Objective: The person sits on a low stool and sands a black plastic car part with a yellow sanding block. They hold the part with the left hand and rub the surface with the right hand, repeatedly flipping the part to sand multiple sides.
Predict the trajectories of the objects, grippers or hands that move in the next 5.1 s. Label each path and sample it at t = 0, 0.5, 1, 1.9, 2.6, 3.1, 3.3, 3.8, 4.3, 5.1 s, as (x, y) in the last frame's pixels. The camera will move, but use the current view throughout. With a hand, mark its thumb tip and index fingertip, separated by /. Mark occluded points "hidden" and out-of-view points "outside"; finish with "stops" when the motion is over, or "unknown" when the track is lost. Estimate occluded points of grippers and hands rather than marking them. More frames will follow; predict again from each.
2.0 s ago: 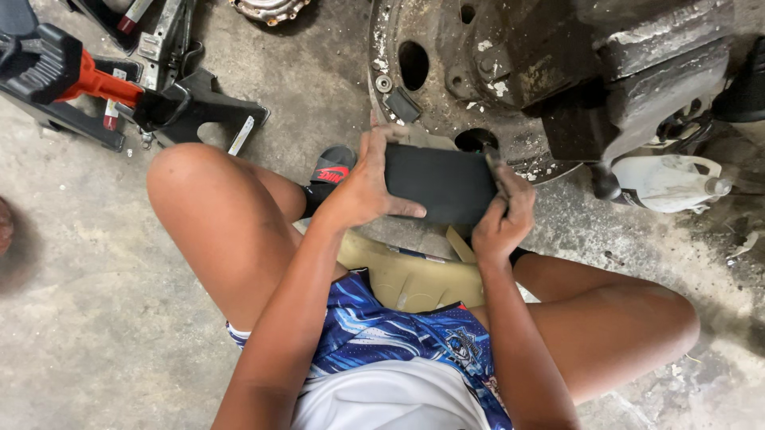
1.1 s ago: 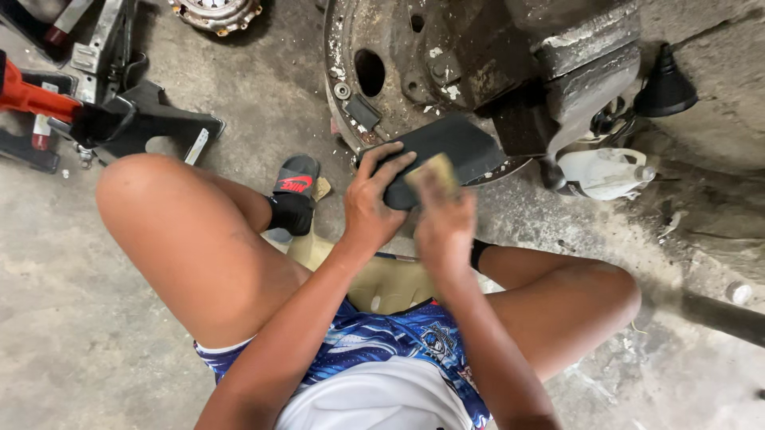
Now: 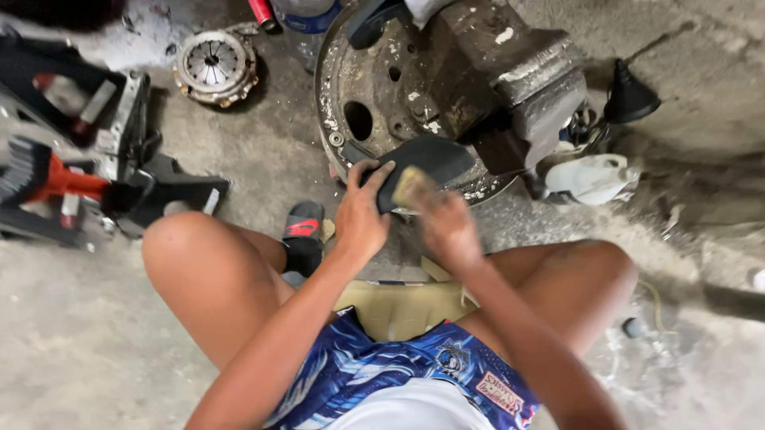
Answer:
black plastic car part: (423, 166) (407, 167) (403, 164) (405, 170) (402, 166) (410, 163) (413, 169) (423, 168) (409, 167) (418, 161)
yellow sanding pad: (412, 189) (382, 193) (395, 176) (383, 190) (410, 168) (396, 180) (456, 154) (471, 146) (461, 147) (396, 189)
left hand: (380, 215)/(388, 166) (367, 204)/(372, 164) (363, 206)/(373, 161) (368, 210)/(375, 166) (364, 209)/(371, 164) (371, 210)/(374, 162) (386, 209)/(386, 164) (389, 208)/(389, 163) (383, 207)/(381, 161) (385, 201)/(380, 160)
right hand: (430, 220)/(413, 196) (401, 227)/(385, 204) (413, 197)/(403, 171) (389, 224)/(380, 199) (418, 197)/(405, 172) (413, 206)/(399, 183) (457, 181)/(451, 154) (476, 174)/(470, 147) (473, 174)/(464, 150) (418, 220)/(397, 202)

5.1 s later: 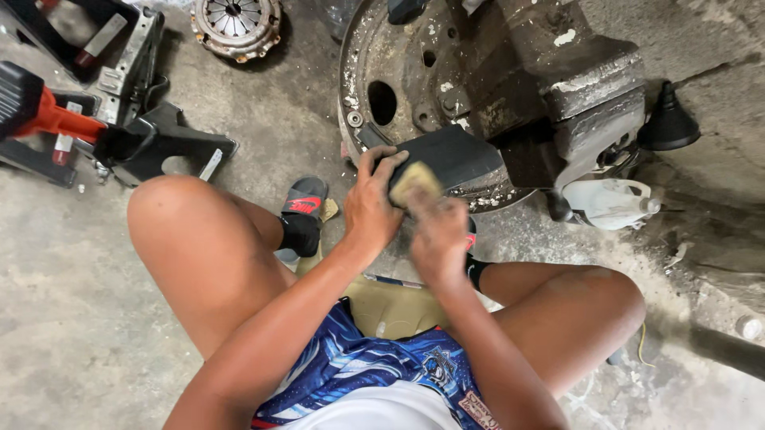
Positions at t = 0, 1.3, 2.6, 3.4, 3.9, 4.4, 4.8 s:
yellow sanding pad: (415, 186) (448, 169) (488, 152) (502, 153) (523, 161) (498, 164) (484, 166)
right hand: (432, 222)/(414, 201) (465, 196)/(454, 167) (498, 181)/(495, 157) (507, 184)/(504, 153) (526, 176)/(534, 156) (492, 184)/(505, 166) (495, 195)/(491, 151)

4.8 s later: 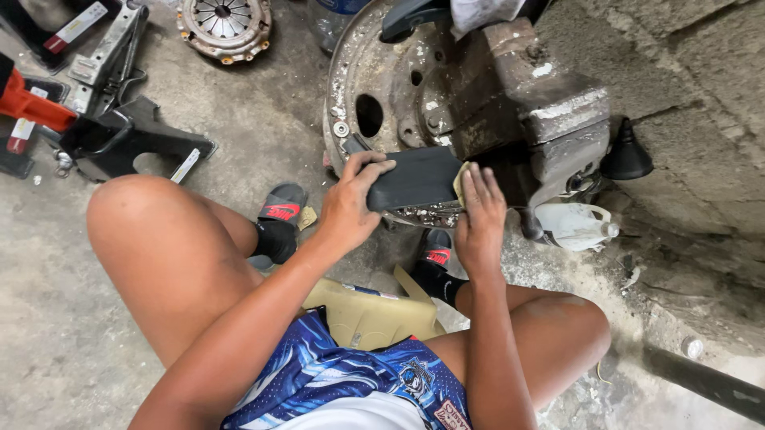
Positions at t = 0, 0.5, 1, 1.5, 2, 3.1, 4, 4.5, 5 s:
black plastic car part: (412, 178) (427, 182) (430, 182) (432, 185) (420, 208) (414, 222) (404, 214) (370, 186) (361, 184)
yellow sanding pad: (463, 184) (390, 199) (399, 199) (423, 192) (470, 194) (434, 199) (462, 217) (425, 205) (399, 207)
left hand: (371, 209)/(391, 163) (380, 210)/(395, 168) (381, 213)/(397, 169) (385, 218)/(399, 170) (374, 238)/(366, 159) (394, 236)/(348, 163) (378, 216)/(344, 149) (325, 200)/(338, 143) (325, 209)/(349, 146)
right hand: (471, 211)/(469, 170) (407, 227)/(390, 199) (413, 232)/(396, 203) (428, 223)/(414, 189) (481, 227)/(471, 196) (453, 225)/(433, 199) (480, 232)/(470, 216) (423, 211)/(427, 188) (403, 232)/(399, 203)

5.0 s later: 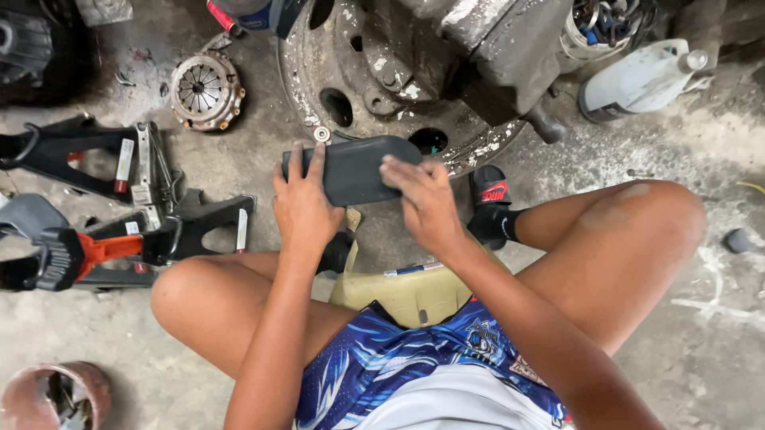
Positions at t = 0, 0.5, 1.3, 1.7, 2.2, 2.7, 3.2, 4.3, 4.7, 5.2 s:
black plastic car part: (353, 171) (356, 159) stops
yellow sanding pad: (392, 174) (405, 162) (413, 155) (400, 167) (390, 172) (382, 179) (409, 159) (422, 154) (407, 155) (415, 148)
left hand: (335, 209)/(320, 144) (322, 192)/(308, 133) (321, 201)/(314, 140) (322, 198)/(311, 137) (327, 199)/(312, 136) (326, 199)/(315, 138) (345, 190)/(342, 124) (351, 184)/(348, 123) (352, 185)/(349, 126) (348, 189)/(346, 130)
right hand: (411, 195)/(388, 172) (412, 193)/(409, 147) (422, 179)/(417, 134) (406, 190)/(392, 149) (381, 211)/(358, 167) (388, 214)/(383, 168) (420, 183)/(410, 153) (429, 175)/(419, 136) (417, 172)/(405, 134) (423, 168)/(412, 129)

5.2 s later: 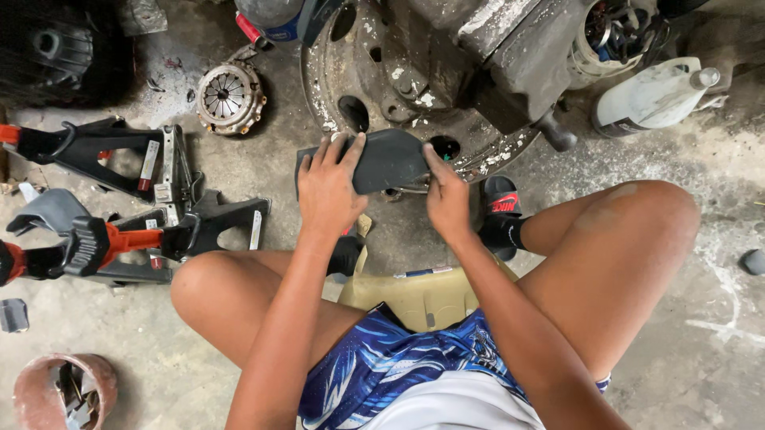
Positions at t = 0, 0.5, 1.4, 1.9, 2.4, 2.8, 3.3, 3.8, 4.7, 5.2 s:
black plastic car part: (363, 164) (368, 184) (370, 198) (369, 194) (369, 188) (367, 178) (370, 179) (357, 161) (361, 148) (360, 145)
yellow sanding pad: (427, 153) (428, 159) (431, 167) (399, 186) (437, 166) (417, 185) (437, 163) (411, 162) (370, 135) (398, 136)
left hand: (359, 191)/(360, 133) (365, 219)/(370, 153) (371, 233)/(374, 167) (373, 227)/(374, 164) (370, 219)/(372, 157) (369, 212)/(366, 149) (367, 212)/(368, 151) (365, 183)/(361, 131) (370, 151)/(369, 126) (401, 163)/(412, 133)
right hand: (434, 173)/(424, 134) (438, 170)/(419, 140) (443, 179)/(425, 156) (416, 203)/(391, 191) (442, 174)/(429, 147) (430, 202)/(413, 176) (439, 178)/(433, 145) (425, 183)/(411, 149) (403, 171)/(403, 106) (426, 143)/(414, 115)

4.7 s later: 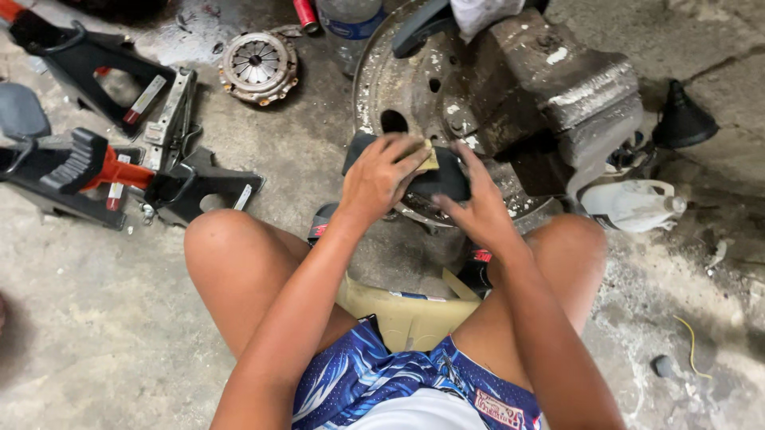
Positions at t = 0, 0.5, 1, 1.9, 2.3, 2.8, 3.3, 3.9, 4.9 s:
black plastic car part: (409, 167) (396, 162) (394, 166) (419, 155) (419, 151) (421, 151) (421, 150) (429, 161) (426, 166)
yellow sanding pad: (424, 159) (447, 168) (431, 159) (404, 143) (426, 159) (410, 140) (438, 160) (421, 151) (415, 160)
left hand: (417, 173)/(428, 150) (439, 193)/(460, 171) (328, 154)/(336, 149) (404, 175)/(418, 147) (409, 174)/(434, 164) (406, 165)/(423, 146) (423, 182)/(445, 163) (414, 171)/(418, 161) (409, 181)/(415, 170)
right hand: (438, 200)/(461, 144) (456, 182)/(455, 153) (455, 191)/(457, 147) (444, 191)/(467, 147) (446, 186)/(461, 153) (447, 188)/(461, 152) (449, 192)/(460, 154) (459, 192)/(462, 162) (436, 200)/(462, 148)

